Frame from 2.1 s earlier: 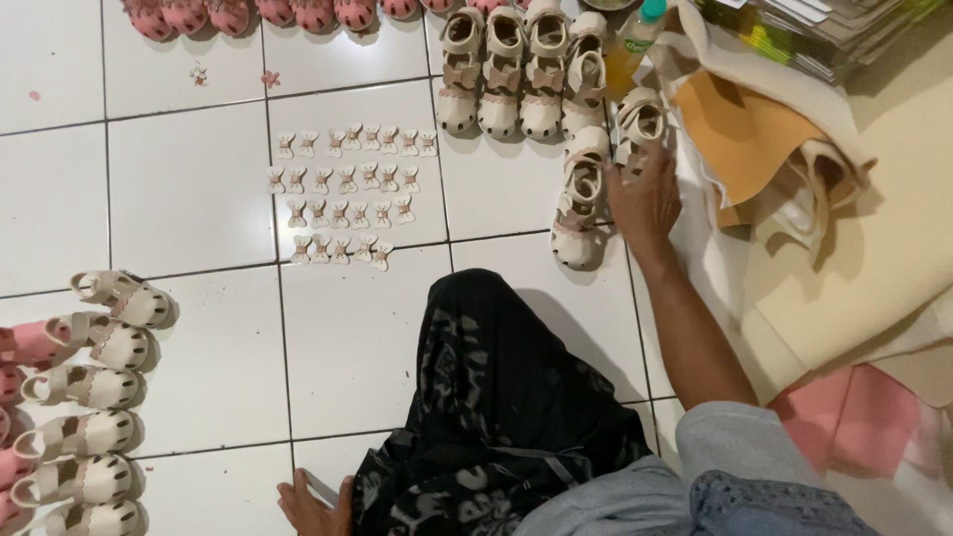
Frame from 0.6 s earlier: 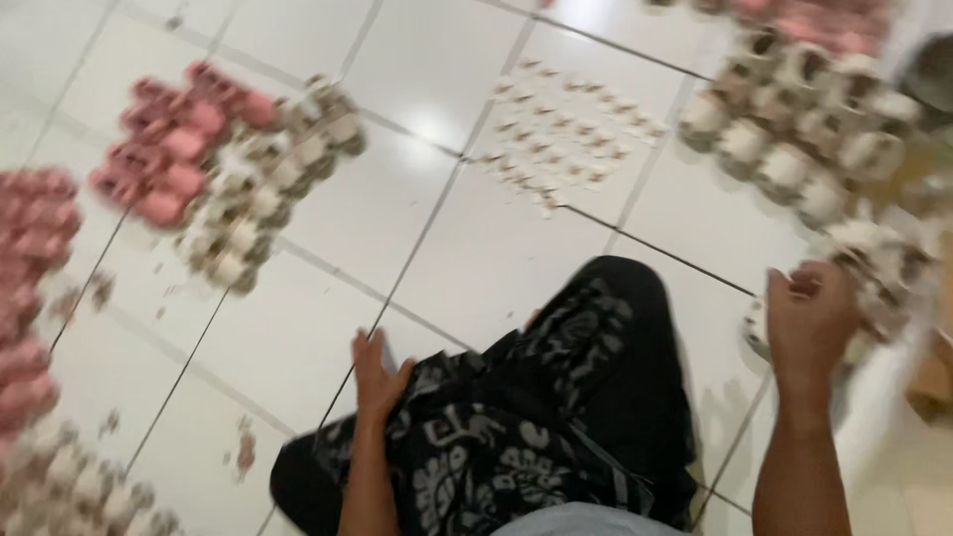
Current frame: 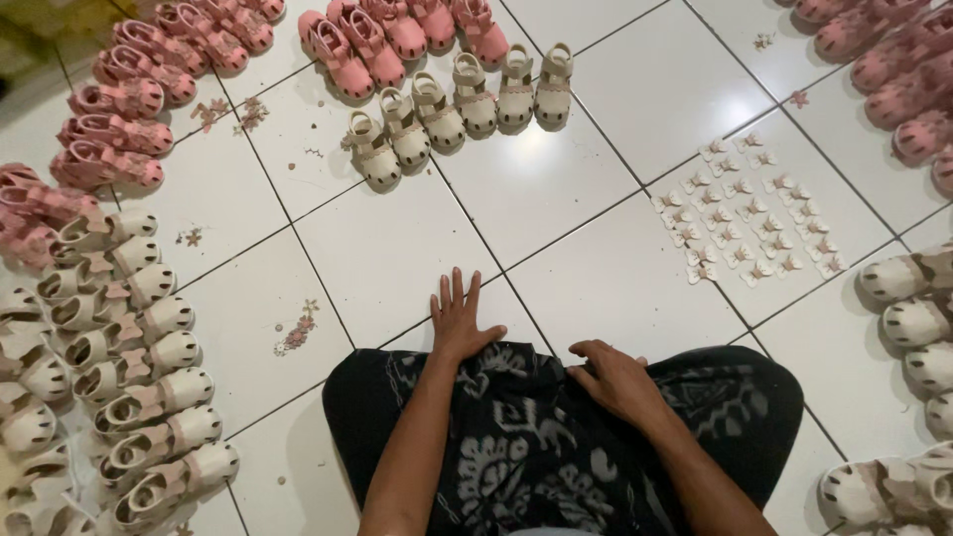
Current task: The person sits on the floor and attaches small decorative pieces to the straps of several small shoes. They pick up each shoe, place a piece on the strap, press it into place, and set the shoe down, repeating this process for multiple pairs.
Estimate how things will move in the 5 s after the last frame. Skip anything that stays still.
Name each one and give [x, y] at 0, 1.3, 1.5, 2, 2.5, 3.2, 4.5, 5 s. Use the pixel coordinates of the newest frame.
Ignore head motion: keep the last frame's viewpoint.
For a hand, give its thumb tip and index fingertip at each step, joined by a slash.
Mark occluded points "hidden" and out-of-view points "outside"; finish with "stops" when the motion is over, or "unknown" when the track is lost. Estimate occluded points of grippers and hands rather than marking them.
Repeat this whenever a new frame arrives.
cream toddler sandal: [554, 86] [551, 207] [543, 259] [545, 293] [545, 293] [545, 293] [530, 297] [534, 297]
cream toddler sandal: [515, 89] [513, 225] [503, 267] [499, 269] [470, 279] stops
small decorative bow: [755, 272] [755, 272] [755, 272] [755, 272] [759, 283] [587, 310] [547, 318] [545, 317]
left hand: [506, 334]/[476, 274] [516, 336]/[478, 267] [508, 325]/[483, 270] [496, 311]/[493, 268] [466, 322]/[449, 286] [542, 321]/[539, 306] [530, 291]/[505, 261] [516, 325]/[511, 302]
right hand: [570, 369]/[574, 349] [514, 255]/[528, 221] [509, 299]/[523, 269] [698, 290]/[698, 272] [748, 292]/[756, 289] [598, 314]/[602, 295] [546, 317]/[546, 316] [558, 315]/[557, 317]

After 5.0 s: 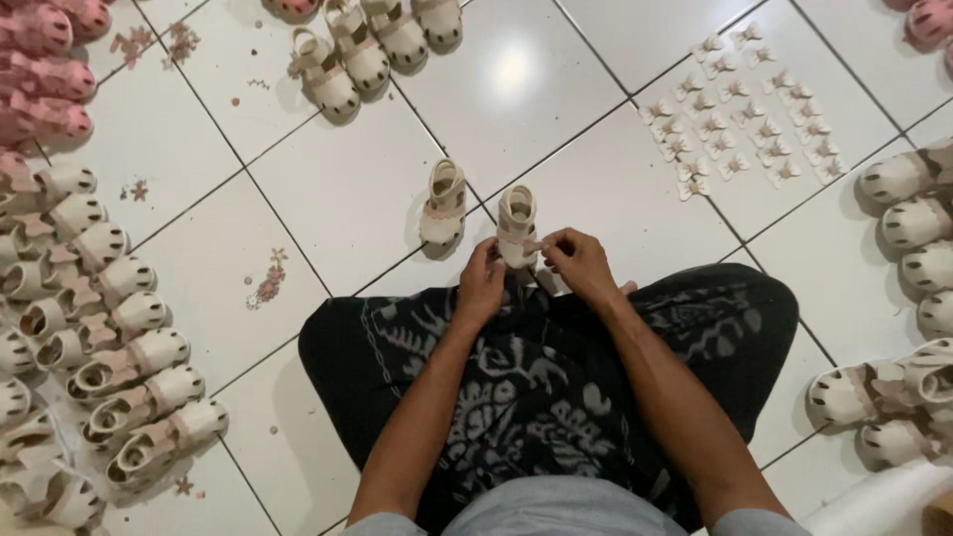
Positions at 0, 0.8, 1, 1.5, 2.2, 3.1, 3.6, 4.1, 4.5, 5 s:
cream toddler sandal: [517, 225] [517, 225] [517, 225] [518, 232] [528, 241] [526, 316] [530, 317] [542, 199] [545, 152] [545, 152]
cream toddler sandal: [442, 205] [442, 205] [442, 205] [442, 205] [442, 205] [442, 205] [442, 205] [446, 207] [443, 215] [455, 228]
small decorative bow: [532, 247] [523, 242] [522, 241] [521, 239] [536, 227] [536, 321] [540, 323] [545, 216] [549, 146] [549, 146]
left hand: [502, 258]/[495, 235] [513, 243]/[508, 243] [511, 242]/[505, 240] [511, 241]/[505, 239] [487, 241]/[495, 238] [494, 275]/[534, 282] [497, 280]/[532, 284] [460, 257]/[445, 236] [446, 255]/[418, 212] [456, 270]/[430, 230]
right hand: [545, 244]/[545, 246] [538, 243]/[541, 243] [538, 242]/[542, 243] [538, 242]/[542, 243] [538, 260]/[552, 250] [548, 329]/[542, 316] [556, 347]/[550, 323] [545, 200]/[544, 185] [694, 227]/[704, 212] [813, 178]/[829, 195]

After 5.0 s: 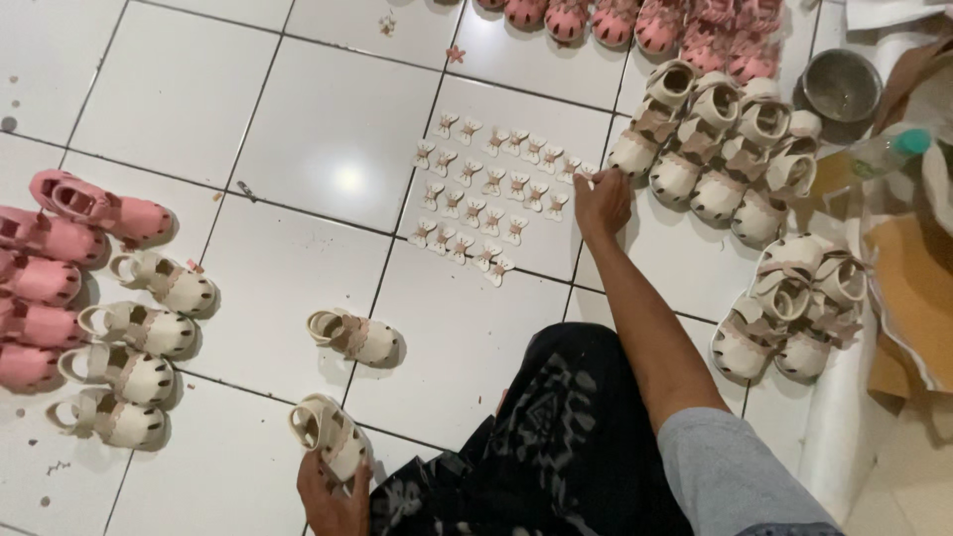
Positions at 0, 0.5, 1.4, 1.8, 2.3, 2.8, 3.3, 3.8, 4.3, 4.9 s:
cream toddler sandal: [329, 436] [349, 428] [339, 425] [339, 425] [339, 425] [339, 425] [339, 425] [345, 431] [344, 435] [365, 419]
small decorative bow: [588, 174] [581, 188] [367, 440] [373, 451] [369, 449] [370, 449] [368, 446] [353, 436] [351, 439] [359, 414]
left hand: [365, 461]/[315, 445] [385, 452]/[338, 430] [363, 441]/[364, 426] [383, 437]/[388, 431] [372, 437]/[385, 432] [369, 440]/[383, 433] [372, 439]/[373, 433] [355, 436]/[348, 434] [351, 438]/[345, 435] [351, 435]/[365, 424]
right hand: [575, 173]/[596, 178] [574, 188]/[580, 191] [388, 415]/[383, 393] [387, 428]/[392, 427] [383, 421]/[385, 403] [387, 429]/[390, 429] [386, 423]/[391, 417] [380, 410]/[385, 402] [380, 413]/[382, 404] [388, 427]/[403, 394]

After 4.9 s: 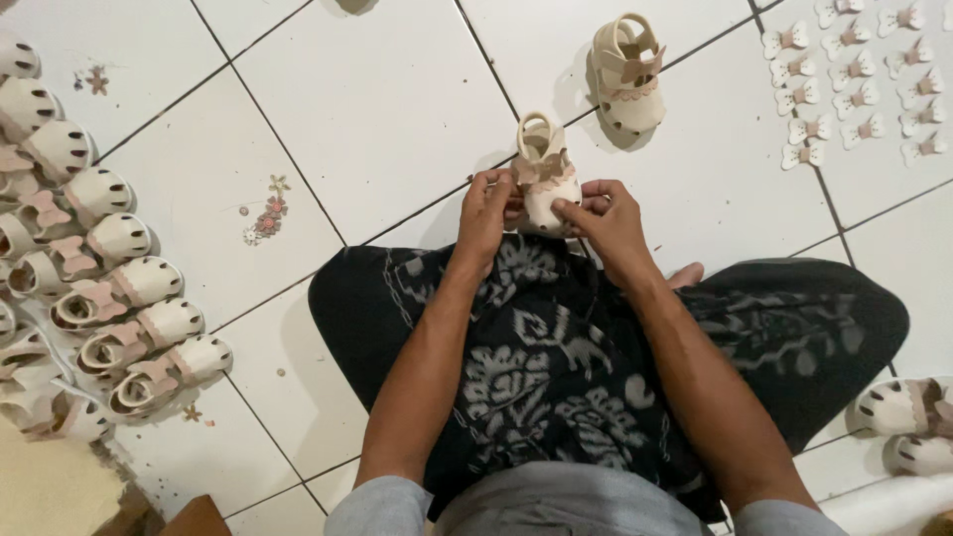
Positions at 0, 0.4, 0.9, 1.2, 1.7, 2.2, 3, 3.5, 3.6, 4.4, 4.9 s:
cream toddler sandal: [628, 74] [628, 74] [628, 74] [628, 74] [628, 74] [628, 74] [642, 143] [634, 174] [621, 179] [589, 199] [582, 210]
cream toddler sandal: [548, 176] [539, 225] [561, 278] [568, 285] [561, 214] [526, 140] [535, 168] [542, 173] [536, 178] [533, 199] [527, 194]
small decorative bow: [548, 167] [548, 221] [573, 270] [579, 278] [566, 196] [528, 146] hidden hidden hidden hidden hidden
left hand: [506, 178]/[515, 179] [496, 190]/[561, 192] [526, 221]/[579, 227] [531, 227]/[580, 231] [515, 168]/[583, 184] [565, 163]/[489, 125] [541, 181]/[513, 143] [521, 215]/[517, 153] [512, 212]/[516, 153] [491, 220]/[517, 168] [501, 208]/[513, 155]
right hand: [557, 201]/[578, 186] [589, 242]/[598, 201] [590, 308]/[580, 269] [596, 312]/[585, 285] [650, 235]/[655, 196] [622, 131]/[684, 97] [630, 182]/[664, 124] [627, 198]/[637, 137] [622, 198]/[624, 144] [598, 223]/[597, 166] [574, 224]/[558, 188]

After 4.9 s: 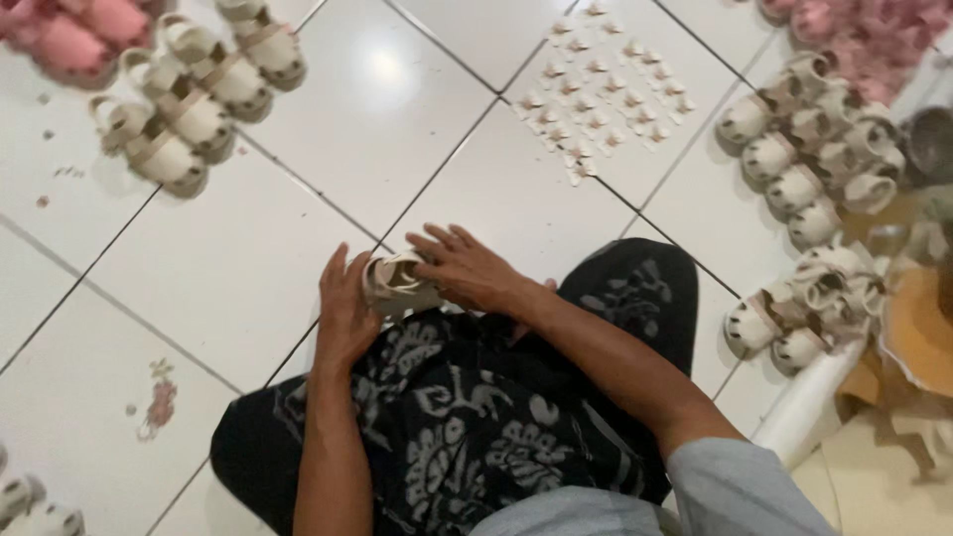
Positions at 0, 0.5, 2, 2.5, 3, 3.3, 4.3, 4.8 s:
cream toddler sandal: [421, 278] [722, 148] hidden hidden hidden hidden [724, 285] [724, 285]
cream toddler sandal: [387, 283] [690, 67] hidden hidden hidden hidden [768, 250] [768, 250]
cream toddler sandal: [264, 40] [264, 40] [264, 40] [264, 40] [246, 23] [311, 75] [423, 236] [411, 239]
cream toddler sandal: [217, 69] [217, 69] [217, 69] [217, 69] [213, 64] [279, 113] [363, 255] [330, 263]
left hand: [377, 303]/[366, 256] [356, 293]/[319, 259] [388, 285]/[336, 240] [390, 310]/[324, 228] [382, 318]/[325, 228] [386, 319]/[327, 228] [390, 293]/[355, 253] [361, 303]/[317, 272]
right hand: [443, 290]/[415, 267] [670, 183]/[700, 161] [527, 277]/[534, 256] [426, 165]/[427, 133] [253, 79]/[224, 46] [300, 109]/[310, 101] [420, 284]/[437, 222] [631, 160]/[643, 135]

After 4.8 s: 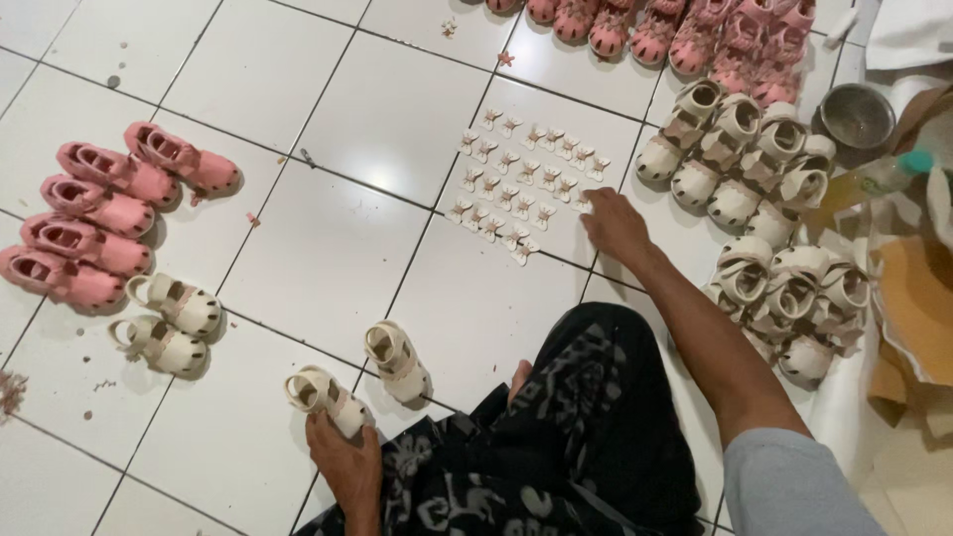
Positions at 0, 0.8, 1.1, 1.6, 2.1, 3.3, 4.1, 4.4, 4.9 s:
cream toddler sandal: [396, 360] [396, 360] [396, 360] [396, 360] [396, 360] [398, 353] [400, 357] [409, 354] [409, 420]
cream toddler sandal: [328, 400] [327, 403] [323, 401] [305, 412] stops
small decorative bow: [599, 165] [603, 184] [600, 228] [423, 372] [412, 386] [399, 365] [398, 365] [409, 361] [414, 422]
left hand: [369, 427]/[322, 411] [366, 433]/[317, 417] [371, 422]/[321, 404] [405, 398]/[373, 379] [406, 382]/[413, 367] [394, 369]/[390, 365] [394, 369]/[393, 366] [395, 375]/[397, 367] [361, 409]/[402, 383]
right hand: [580, 218]/[583, 192] [607, 190]/[617, 186] [598, 217]/[604, 222] [434, 372]/[424, 328] [424, 384]/[410, 338] [420, 355]/[424, 350] [420, 354]/[425, 349] [426, 380]/[444, 358] [438, 426]/[434, 380]

